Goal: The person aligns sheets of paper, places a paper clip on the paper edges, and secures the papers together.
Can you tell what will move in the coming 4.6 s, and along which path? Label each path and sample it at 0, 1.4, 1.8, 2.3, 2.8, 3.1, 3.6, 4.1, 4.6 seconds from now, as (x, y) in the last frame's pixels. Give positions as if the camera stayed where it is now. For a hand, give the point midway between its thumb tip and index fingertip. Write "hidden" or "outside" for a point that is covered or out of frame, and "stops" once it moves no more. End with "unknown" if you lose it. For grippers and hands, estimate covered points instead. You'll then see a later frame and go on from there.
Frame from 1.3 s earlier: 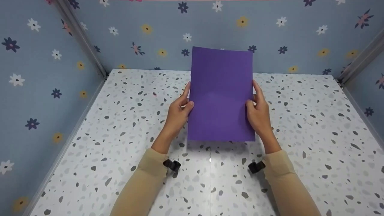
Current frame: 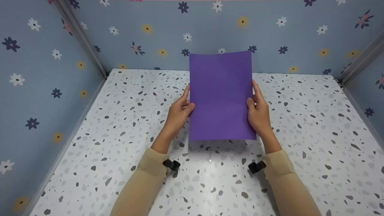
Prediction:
purple paper sheets: (221, 97) (229, 93) stops
left hand: (187, 91) (168, 86) (156, 88) (148, 89) (150, 91) (151, 91) (150, 89) (153, 90) (156, 90)
right hand: (247, 86) (255, 83) stops

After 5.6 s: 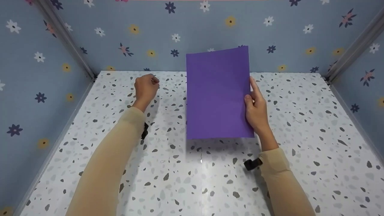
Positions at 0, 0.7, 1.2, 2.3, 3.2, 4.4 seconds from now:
purple paper sheets: (219, 94) (218, 94) (216, 96) (210, 99) stops
small red paper clip: (154, 81) (159, 67) (164, 60) (172, 54) (178, 54) (179, 55)
left hand: (154, 80) (160, 65) (162, 57) (168, 50) (173, 50) (174, 52)
right hand: (245, 83) (243, 84) (240, 84) (235, 85) stops

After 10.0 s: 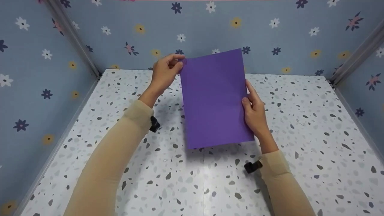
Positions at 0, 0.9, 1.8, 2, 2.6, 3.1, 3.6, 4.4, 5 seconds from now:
small red paper clip: (186, 62) (188, 58) (190, 55) (190, 55) (191, 54) (193, 53) (194, 55) stops
left hand: (179, 58) (177, 60) (181, 65) (181, 66) (182, 70) (184, 75) (184, 79) (185, 83) (184, 84)

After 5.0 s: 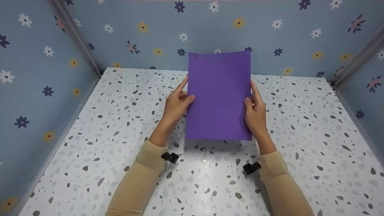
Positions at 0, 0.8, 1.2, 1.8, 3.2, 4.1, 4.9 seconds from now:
purple paper sheets: (219, 97) (217, 97) (215, 99) (213, 104) (211, 115) (210, 120) (210, 121)
small red paper clip: (196, 56) (195, 55) (194, 57) (193, 64) (193, 81) (192, 88) (192, 91)
left hand: (186, 83) (185, 84) (184, 85) (183, 89) (183, 99) (182, 104) (182, 106)
right hand: (245, 86) (243, 87) (240, 88) (237, 92) (231, 101) (229, 105) (230, 109)

